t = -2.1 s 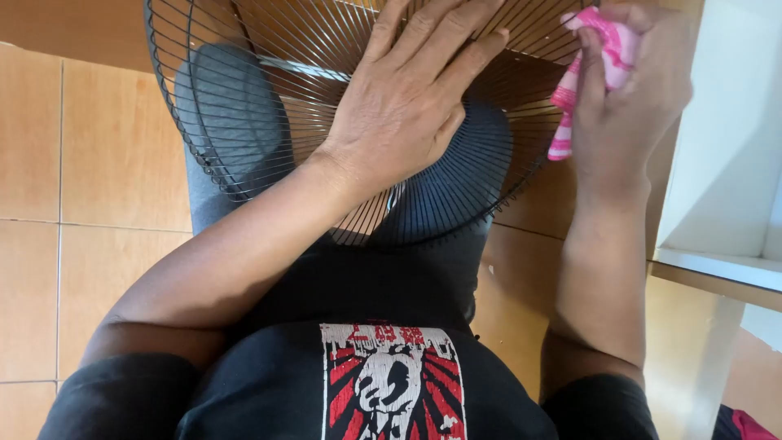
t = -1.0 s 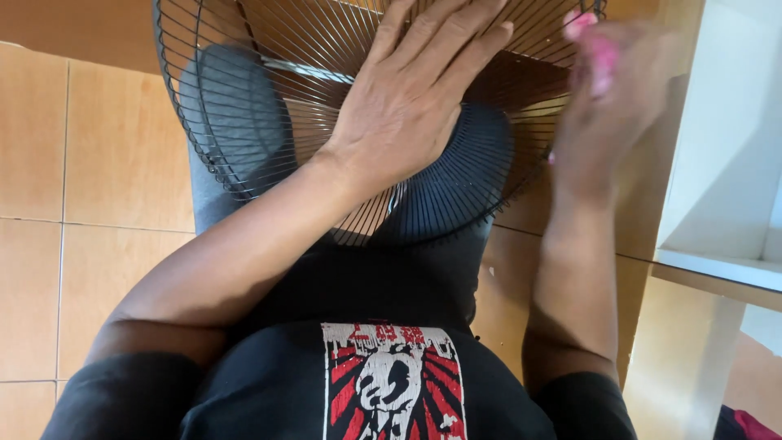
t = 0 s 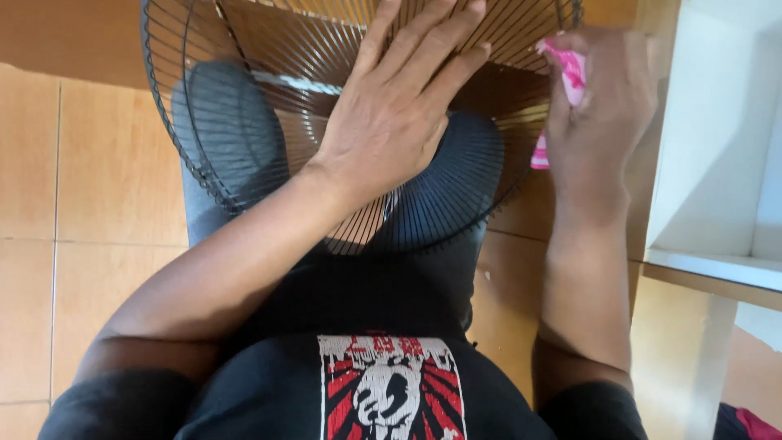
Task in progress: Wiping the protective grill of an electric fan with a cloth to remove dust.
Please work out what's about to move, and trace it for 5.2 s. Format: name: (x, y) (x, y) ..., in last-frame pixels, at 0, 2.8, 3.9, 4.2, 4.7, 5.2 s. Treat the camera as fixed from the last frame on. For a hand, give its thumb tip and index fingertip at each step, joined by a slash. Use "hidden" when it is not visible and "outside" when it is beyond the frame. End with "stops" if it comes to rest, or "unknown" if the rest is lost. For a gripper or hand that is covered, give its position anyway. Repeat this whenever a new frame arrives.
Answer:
pink and white striped cloth: (567, 76) (564, 133) (575, 90) (572, 92) (571, 87) (560, 88)
black wire fan grill: (373, 90) (387, 108) (385, 91) stops
left hand: (440, 99)/(480, 41) (439, 79)/(442, 77) (442, 89)/(488, 38) stops
right hand: (548, 35)/(560, 42) (550, 103)/(552, 96) (554, 61)/(567, 51) (556, 68)/(556, 60) (552, 45)/(568, 28) (576, 87)/(561, 39)

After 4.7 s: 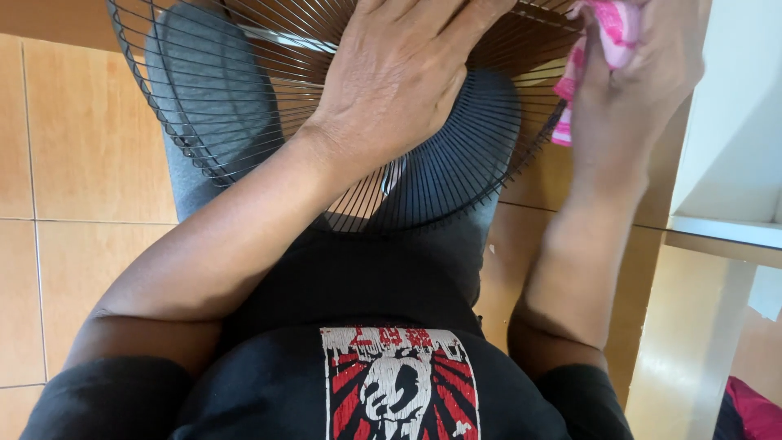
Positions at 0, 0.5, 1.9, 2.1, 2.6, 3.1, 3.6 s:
pink and white striped cloth: (607, 43) (598, 42) (500, 100) (589, 63) (594, 68) (597, 73) (585, 68)
right hand: outside (622, 38)/outside (486, 64)/(493, 60) (575, 19)/(584, 28) (580, 44)/(560, 41) (595, 40)/(599, 33) (565, 35)/(566, 44)

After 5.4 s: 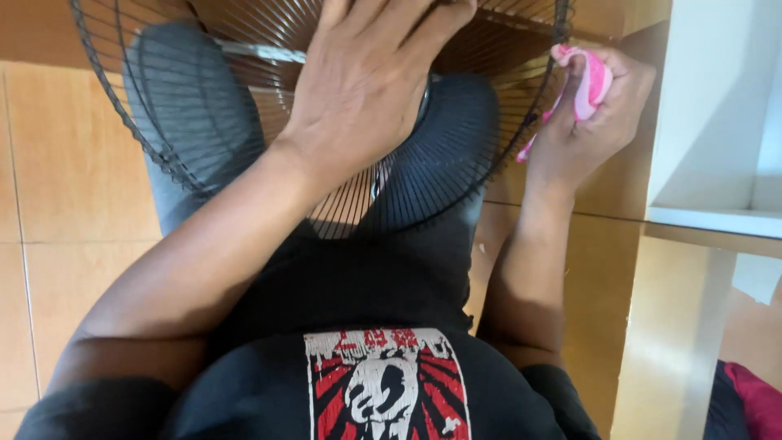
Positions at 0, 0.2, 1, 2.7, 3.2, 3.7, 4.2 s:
pink and white striped cloth: (589, 83) (580, 88) (533, 90) (561, 110) (561, 109) (512, 116) (505, 123)
black wire fan grill: (352, 64) (356, 62) (345, 60) hidden (348, 64) (349, 63) (396, 70)
right hand: (577, 49)/(580, 52) (570, 49)/(580, 59) (526, 64)/(528, 55) (552, 76)/(564, 76) (550, 71)/(562, 79) (504, 89)/(503, 87) (490, 88)/(499, 85)

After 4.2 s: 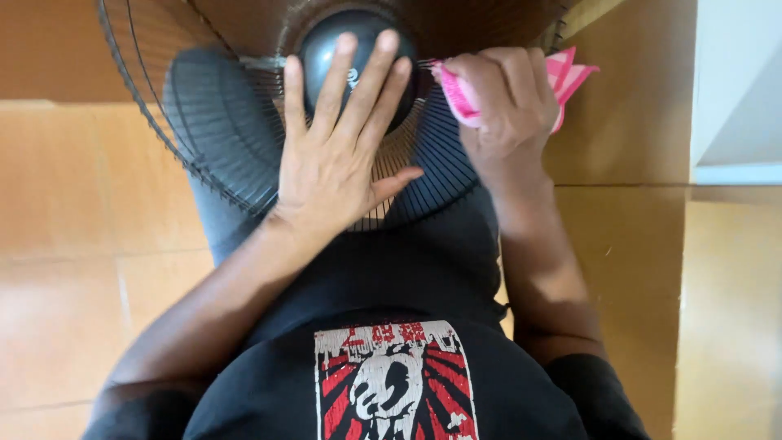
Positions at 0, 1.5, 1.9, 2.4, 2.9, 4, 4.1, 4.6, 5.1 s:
pink and white striped cloth: (470, 95) (514, 89) (513, 93) (541, 86) (521, 92) (537, 97) (540, 96) (503, 96) (545, 113)
black wire fan grill: (354, 68) (334, 81) (334, 80) (332, 78) (327, 75) (333, 70) stops
left hand: (423, 172)/(403, 60) (420, 163)/(393, 78) (417, 161)/(400, 78) (415, 159)/(400, 76) (414, 158)/(399, 76) (417, 153)/(406, 71) (417, 152)/(405, 69) (415, 155)/(395, 66) (418, 148)/(399, 64)
right hand: (449, 63)/(453, 59) (424, 75)/(430, 74) (497, 63)/(502, 63) (521, 64)/(532, 65) (506, 60)/(511, 64) (522, 79)/(525, 76) (517, 79)/(531, 69) (420, 77)/(421, 72) (533, 86)/(544, 88)

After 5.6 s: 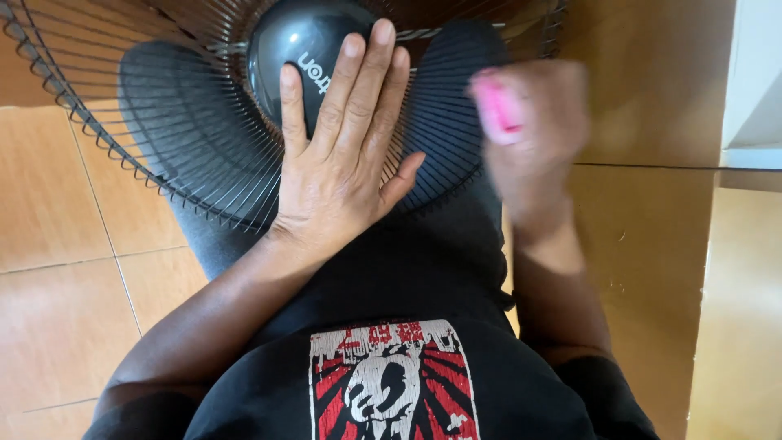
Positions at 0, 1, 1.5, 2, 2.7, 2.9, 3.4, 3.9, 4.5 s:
pink and white striped cloth: (497, 108) (504, 104) (517, 111) (533, 115) (544, 118) (538, 138) (469, 123) (437, 118) (549, 117)
right hand: (472, 79)/(484, 75) (479, 75)/(495, 73) (503, 91)/(508, 78) (511, 86)/(525, 87) (530, 99)/(537, 91) (512, 107)/(532, 108) (446, 97)/(450, 98) (409, 87)/(409, 84) (528, 95)/(541, 88)

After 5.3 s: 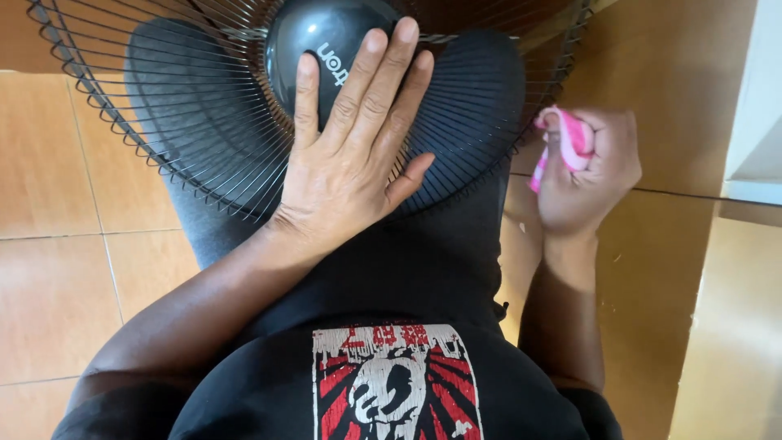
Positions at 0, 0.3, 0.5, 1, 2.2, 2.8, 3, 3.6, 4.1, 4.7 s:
pink and white striped cloth: (567, 142) (530, 151) (545, 151) (528, 158) (515, 145) (511, 135) (526, 136) (540, 148) (520, 157) (521, 162)
black wire fan grill: (335, 53) (340, 48) (339, 49) (336, 50) (344, 52) (351, 52) (344, 50) stops
left hand: (433, 144)/(425, 55) (436, 145)/(429, 53) (438, 144)/(429, 50) (435, 146)/(431, 54) (428, 148)/(409, 53) (443, 138)/(377, 43) (435, 144)/(438, 52) stops
right hand: (549, 110)/(564, 114) (515, 128)/(529, 119) (529, 132)/(545, 120) (518, 134)/(526, 127) (516, 142)/(517, 119) (513, 130)/(505, 103) (532, 137)/(528, 106) (542, 139)/(550, 113) (513, 139)/(525, 122) (518, 144)/(520, 124)

